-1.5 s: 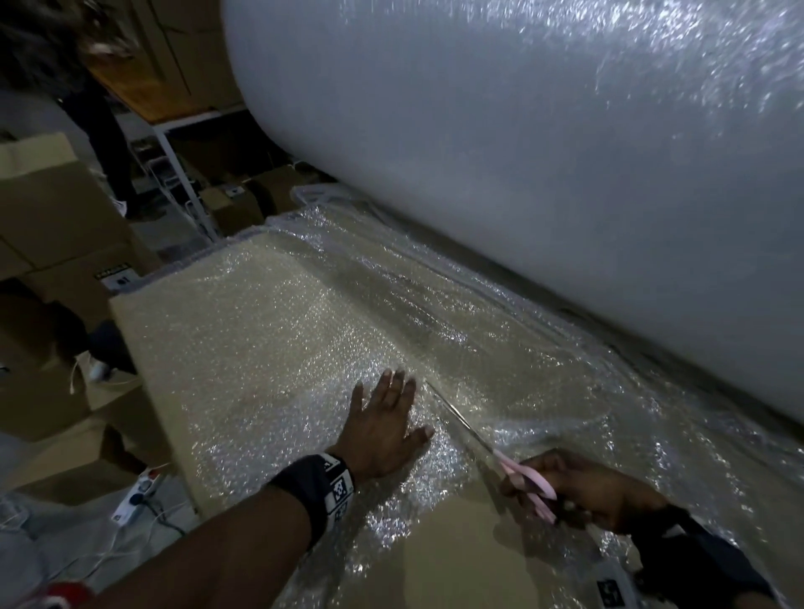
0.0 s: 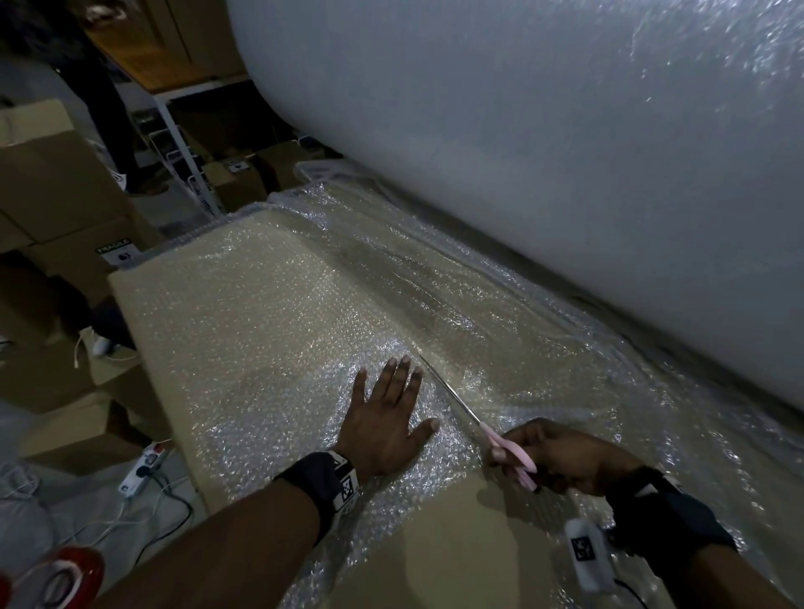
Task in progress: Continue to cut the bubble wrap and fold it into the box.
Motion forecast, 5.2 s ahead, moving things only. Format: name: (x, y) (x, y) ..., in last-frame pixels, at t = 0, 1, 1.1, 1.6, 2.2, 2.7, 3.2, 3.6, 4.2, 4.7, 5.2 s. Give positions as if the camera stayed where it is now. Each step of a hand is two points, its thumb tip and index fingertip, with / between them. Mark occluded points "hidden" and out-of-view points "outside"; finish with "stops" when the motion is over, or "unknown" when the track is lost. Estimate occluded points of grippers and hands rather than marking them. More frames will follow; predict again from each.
pink-handled scissors: (487, 431) (475, 408) (474, 409) (465, 398) (453, 385) (445, 377) (435, 367) (451, 374) hidden hidden outside
right hand: (493, 457)/(506, 468) (479, 427)/(475, 436) (481, 427)/(475, 435) (474, 415)/(476, 431) (460, 402)/(471, 424) (450, 390)/(469, 413) (436, 384)/(451, 403) (461, 395)/(465, 411) unknown

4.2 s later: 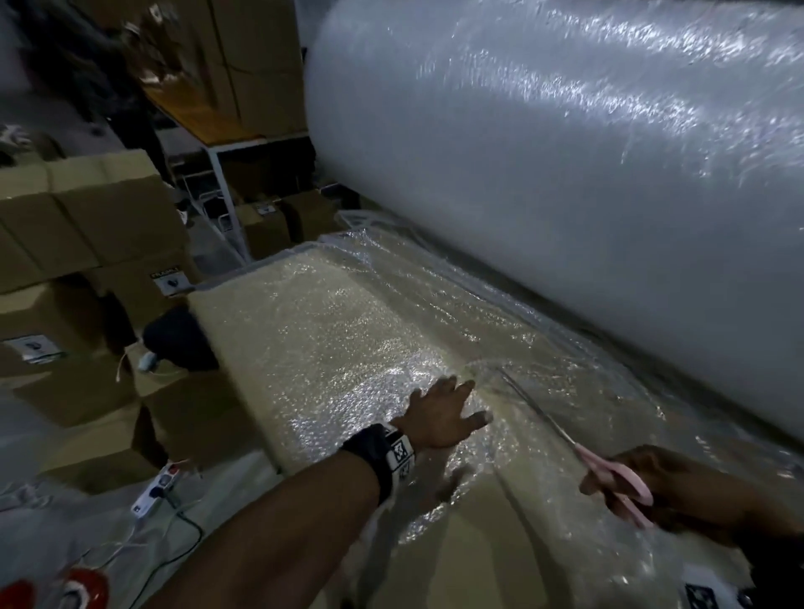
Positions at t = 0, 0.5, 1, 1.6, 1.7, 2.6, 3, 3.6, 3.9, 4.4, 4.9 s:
pink-handled scissors: hidden hidden (159, 489) (139, 486) (134, 485) (145, 486) (148, 477) (140, 473) (142, 456) (131, 468) (148, 470)
large bubble wrap sheet: (358, 326) (358, 326) (358, 326) (343, 325) (343, 326) (338, 324) stops

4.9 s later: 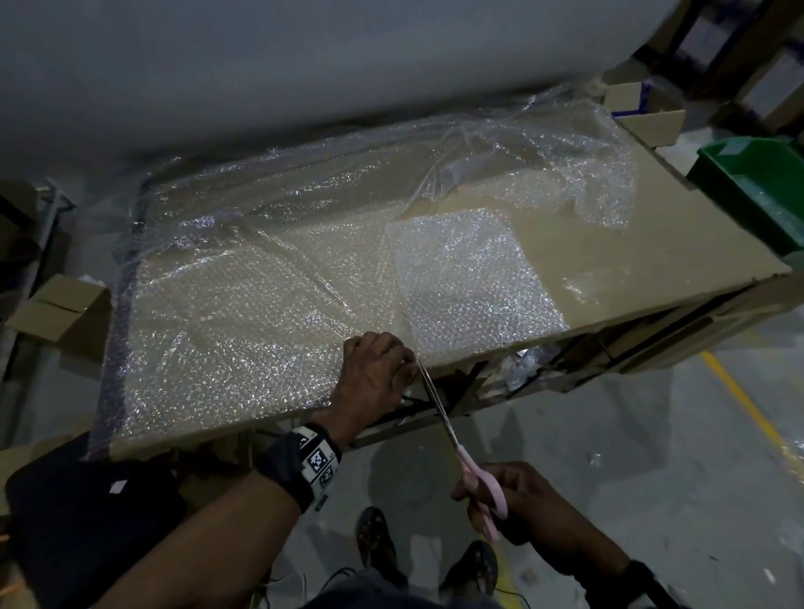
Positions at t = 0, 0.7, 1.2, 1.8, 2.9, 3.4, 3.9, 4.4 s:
pink-handled scissors: (462, 453) (448, 432) (447, 429) (447, 420) (436, 394) (434, 387) (434, 385) (433, 381)
left hand: (414, 364)/(410, 364) (413, 369)/(412, 367) (414, 369)/(412, 368) (416, 371)/(415, 368) (415, 374)/(417, 370) (415, 377)/(418, 373) (400, 320)/(387, 286) (403, 327)/(383, 290)
right hand: (463, 478)/(457, 505) (445, 451)/(437, 472) (444, 453)/(444, 478) (439, 440)/(438, 463) (433, 414)/(429, 434) (424, 403)/(427, 433) (423, 406)/(441, 432) (426, 405)/(441, 428)

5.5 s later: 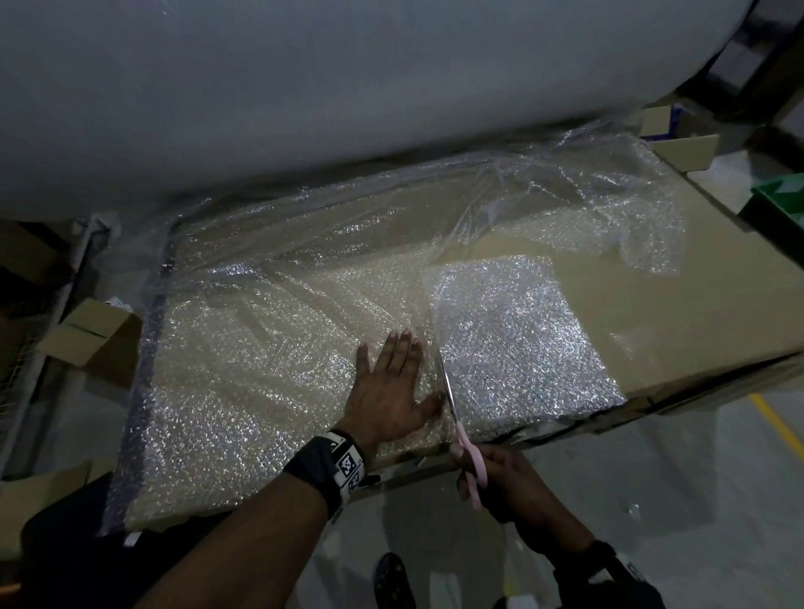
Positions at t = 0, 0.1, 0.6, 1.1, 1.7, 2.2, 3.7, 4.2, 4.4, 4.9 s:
pink-handled scissors: (460, 428) (458, 428) (457, 426) (451, 414) (452, 413) (452, 413) (449, 389) (446, 379) stops
left hand: (442, 391)/(416, 342) (442, 391)/(416, 342) (427, 388)/(416, 345) (422, 384)/(416, 347) (422, 381)/(414, 344) (407, 331)/(390, 300) (440, 382)/(405, 327) (439, 381)/(407, 328) (437, 382)/(407, 328) (430, 323)/(409, 273)
right hand: (454, 448)/(466, 493) (453, 447)/(465, 494) (449, 446)/(459, 485) (441, 432)/(446, 464) (439, 432)/(447, 458) (445, 437)/(450, 459) (440, 401)/(445, 433) (436, 390)/(440, 420) (431, 388)/(435, 415) (443, 401)/(451, 425)

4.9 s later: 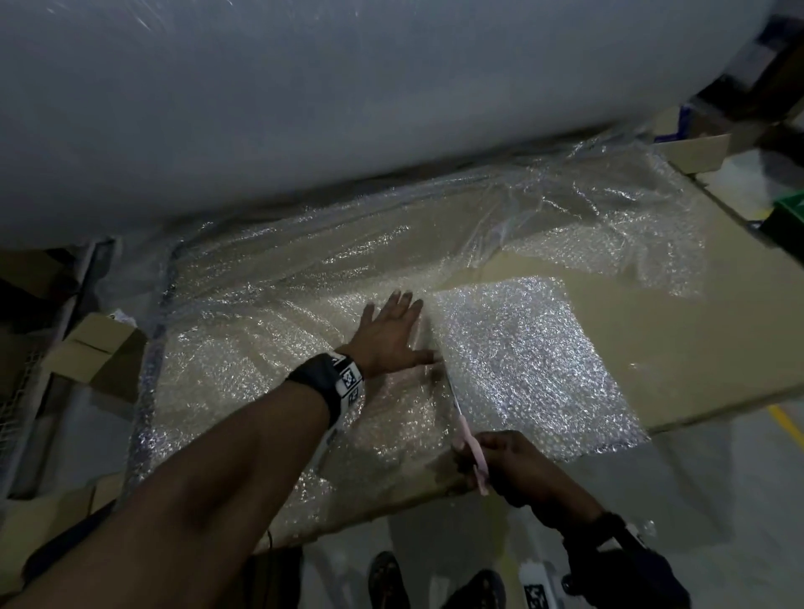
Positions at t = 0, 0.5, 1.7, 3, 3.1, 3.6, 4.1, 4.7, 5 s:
pink-handled scissors: (464, 424) (463, 421) (454, 399) (451, 379) (450, 378) (450, 378) (445, 369) (440, 356) (439, 351)
left hand: (440, 355)/(417, 299) (442, 395)/(415, 309) (443, 394)/(415, 310) (442, 391)/(416, 311) stops
right hand: (457, 447)/(466, 471) (449, 431)/(467, 461) (443, 419)/(444, 436) (440, 388)/(443, 418) (440, 388)/(442, 416) (438, 393)/(442, 416) (442, 388)/(439, 403) (442, 372)/(430, 384) (430, 361)/(436, 390)

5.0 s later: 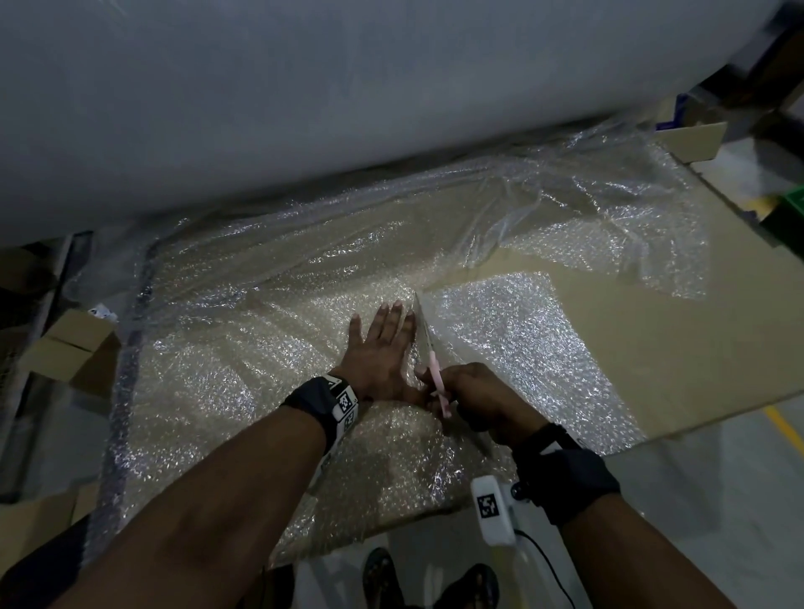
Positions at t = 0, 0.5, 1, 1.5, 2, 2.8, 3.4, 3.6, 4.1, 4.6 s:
pink-handled scissors: (433, 360) (436, 365) (432, 347) (433, 339) (441, 366) (603, 341) (628, 320) (650, 331) (504, 376) (462, 387)
large bubble wrap sheet: (305, 349) (304, 350) (305, 350) (306, 351) (303, 350) (327, 338) (375, 357) (376, 357) (331, 352) (319, 350)
left hand: (436, 398)/(410, 314) (434, 399)/(410, 315) (435, 399)/(411, 314) (436, 402)/(411, 313) (437, 399)/(409, 314) (469, 365)/(427, 311) (522, 360)/(480, 320) (524, 348)/(478, 315) (412, 339)/(399, 304) (414, 341)/(395, 305)
right hand: (424, 371)/(431, 401) (432, 384)/(437, 407) (426, 368)/(430, 384) (424, 353)/(426, 374) (430, 376)/(438, 404) (595, 367)/(601, 392) (624, 343)/(636, 365) (646, 347)/(647, 370) (504, 381)/(495, 420) (448, 397)/(452, 426)

